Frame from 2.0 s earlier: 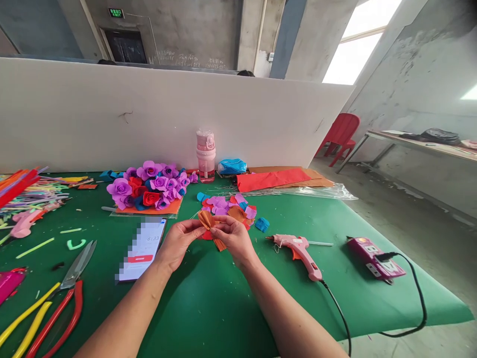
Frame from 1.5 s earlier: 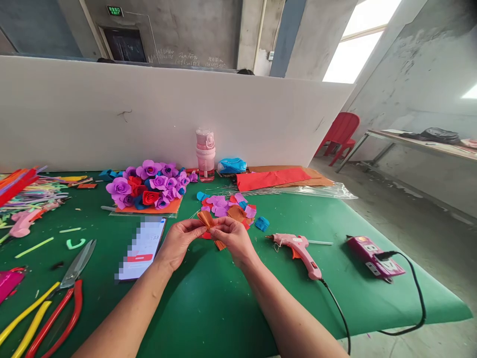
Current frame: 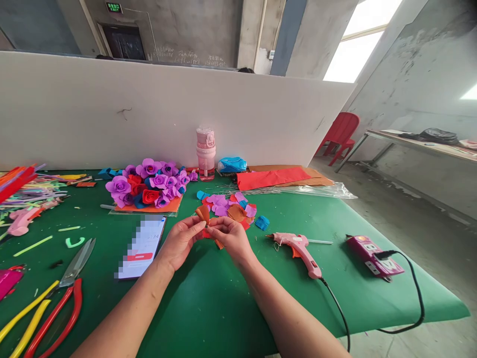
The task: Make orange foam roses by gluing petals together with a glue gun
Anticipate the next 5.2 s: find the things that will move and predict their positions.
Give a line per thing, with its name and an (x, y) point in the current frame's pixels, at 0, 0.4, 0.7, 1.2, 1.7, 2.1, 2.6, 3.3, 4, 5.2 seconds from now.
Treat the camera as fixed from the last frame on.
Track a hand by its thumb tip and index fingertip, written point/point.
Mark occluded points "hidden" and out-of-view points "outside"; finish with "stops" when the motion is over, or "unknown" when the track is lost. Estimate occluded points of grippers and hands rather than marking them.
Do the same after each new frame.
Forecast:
orange foam rose bud: (203, 214) (204, 215) (203, 216) (203, 217) (204, 217) (199, 222) (198, 223) (203, 216) (197, 218) (200, 216)
left hand: (207, 224)/(209, 221) (207, 225)/(208, 222) (209, 225)/(207, 223) (210, 225)/(208, 223) (200, 222)/(200, 217) (194, 220)/(196, 220) (195, 223)/(195, 221) (210, 227)/(212, 225) (207, 227)/(205, 228) (207, 228)/(213, 229)
right hand: (206, 229)/(210, 226) (206, 230)/(210, 226) (206, 229)/(209, 225) (210, 222)/(210, 226) (210, 227)/(210, 226) (210, 230)/(206, 227) (210, 230)/(207, 228) (208, 225)/(212, 230) (205, 231)/(207, 236) (204, 231)/(203, 235)

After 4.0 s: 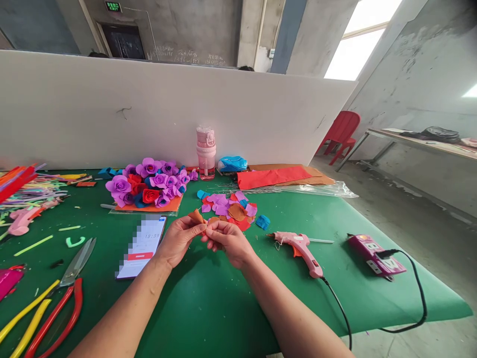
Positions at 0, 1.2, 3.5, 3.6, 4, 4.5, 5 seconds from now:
orange foam rose bud: (198, 217) (201, 215) (218, 224) (219, 226) (222, 290) (206, 263) (204, 218)
left hand: (208, 226)/(206, 227) (207, 227)/(214, 228) (224, 237)/(216, 240) (224, 242)/(216, 246) (213, 288)/(220, 287) (203, 272)/(203, 269) (211, 232)/(206, 233)
right hand: (206, 230)/(207, 235) (205, 230)/(203, 234) (228, 211)/(224, 221) (229, 211)/(224, 220) (230, 211)/(223, 219) (231, 208)/(230, 211) (232, 206)/(231, 209)

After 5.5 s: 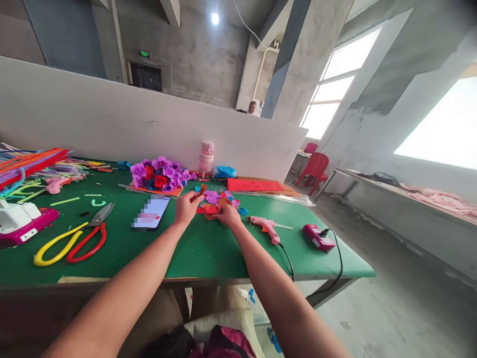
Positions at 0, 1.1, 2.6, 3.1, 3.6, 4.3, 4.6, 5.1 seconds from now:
orange foam rose bud: (203, 190) (203, 194) (206, 196) (203, 193) (193, 184) (202, 190) (207, 195) (204, 190)
orange foam petal: hidden (219, 204) (217, 205) (215, 205) (207, 199) (211, 204) stops
left hand: (203, 196)/(202, 199) (209, 198)/(207, 207) (210, 206)/(208, 208) (210, 201)/(208, 206) (203, 195)/(201, 199) (209, 199)/(207, 203) (216, 206)/(213, 207) (212, 202)/(210, 200)
right hand: (214, 217)/(218, 217) (216, 213)/(219, 209) (213, 206)/(215, 205) (215, 206)/(218, 209) (221, 221)/(223, 223) (221, 201)/(220, 203) (214, 204)/(218, 210) (222, 215)/(223, 212)

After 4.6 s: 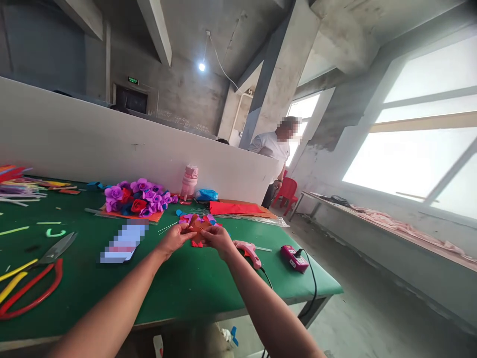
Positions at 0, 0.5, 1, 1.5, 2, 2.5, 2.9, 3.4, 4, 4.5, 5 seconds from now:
orange foam rose bud: (192, 222) (189, 216) (197, 228) (200, 234) (197, 235) (198, 237) (198, 239) (197, 242) stops
orange foam petal: (200, 227) (199, 230) (201, 239) (200, 248) (198, 247) (198, 251) (196, 254) stops
pink hot glue gun: (248, 251) (248, 251) (248, 251) (248, 251) (248, 251) (247, 249) (245, 243) (225, 248) (215, 248) stops
left hand: (200, 233)/(196, 234) (196, 229)/(193, 227) (202, 240)/(200, 238) (204, 248)/(199, 247) (201, 246)/(196, 242) (202, 250)/(197, 247) (201, 253)/(195, 251) stops
right hand: (198, 231)/(202, 237) (207, 242)/(207, 239) (218, 256)/(219, 255) (261, 257)/(265, 259) (274, 276)/(274, 271) (247, 258)/(254, 259) (247, 253)/(242, 253) (223, 255)/(227, 259) (217, 259)/(219, 261) stops

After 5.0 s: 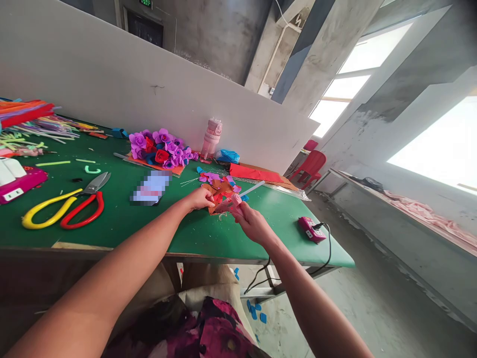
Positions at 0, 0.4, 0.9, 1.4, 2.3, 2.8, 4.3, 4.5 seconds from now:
orange foam rose bud: (215, 197) (216, 197) (216, 197) (217, 197) (217, 197) (216, 198) (222, 178) (213, 170)
orange foam petal: (213, 208) (213, 208) (214, 208) (214, 209) (215, 208) (214, 209) (226, 186) (217, 181)
pink hot glue gun: (233, 204) (234, 204) (236, 203) (240, 203) (236, 202) (233, 203) (269, 213) (269, 213)
left hand: (218, 208)/(212, 207) (218, 208)/(212, 207) (219, 208)/(213, 206) (218, 208)/(212, 206) (218, 209)/(212, 206) (216, 209)/(211, 207) (225, 191)/(220, 191) (216, 181)/(212, 180)
right hand: (234, 213)/(235, 215) (235, 212)/(236, 214) (238, 212)/(239, 215) (240, 210)/(241, 214) (238, 211)/(240, 211) (235, 211)/(236, 213) (220, 191)/(222, 195) (214, 179)/(217, 185)

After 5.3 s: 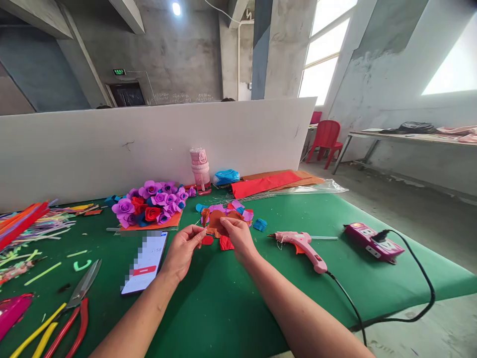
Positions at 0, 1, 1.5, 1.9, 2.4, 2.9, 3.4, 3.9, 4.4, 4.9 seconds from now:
orange foam rose bud: (206, 219) (209, 221) (208, 222) (208, 222) (208, 221) (206, 220) (206, 219) (204, 221) (203, 221) (191, 235)
orange foam petal: (216, 221) (215, 223) (212, 223) (211, 223) (211, 222) (206, 221) (207, 219) (205, 220) (204, 221) (192, 234)
left hand: (210, 231)/(205, 234) (215, 237)/(211, 238) (214, 236)/(210, 237) (213, 236)/(210, 237) (214, 237)/(210, 237) (210, 234)/(207, 235) (202, 228)/(201, 226) (205, 231)/(205, 230) (205, 231)/(204, 232) (193, 247)/(195, 244)
right hand: (220, 218)/(220, 229) (215, 218)/(213, 232) (214, 219)/(211, 232) (214, 220)/(210, 234) (213, 220)/(210, 233) (202, 233)/(202, 233) (205, 228)/(206, 231) (204, 230)/(209, 235) (203, 232)/(209, 236) (189, 253)/(197, 253)

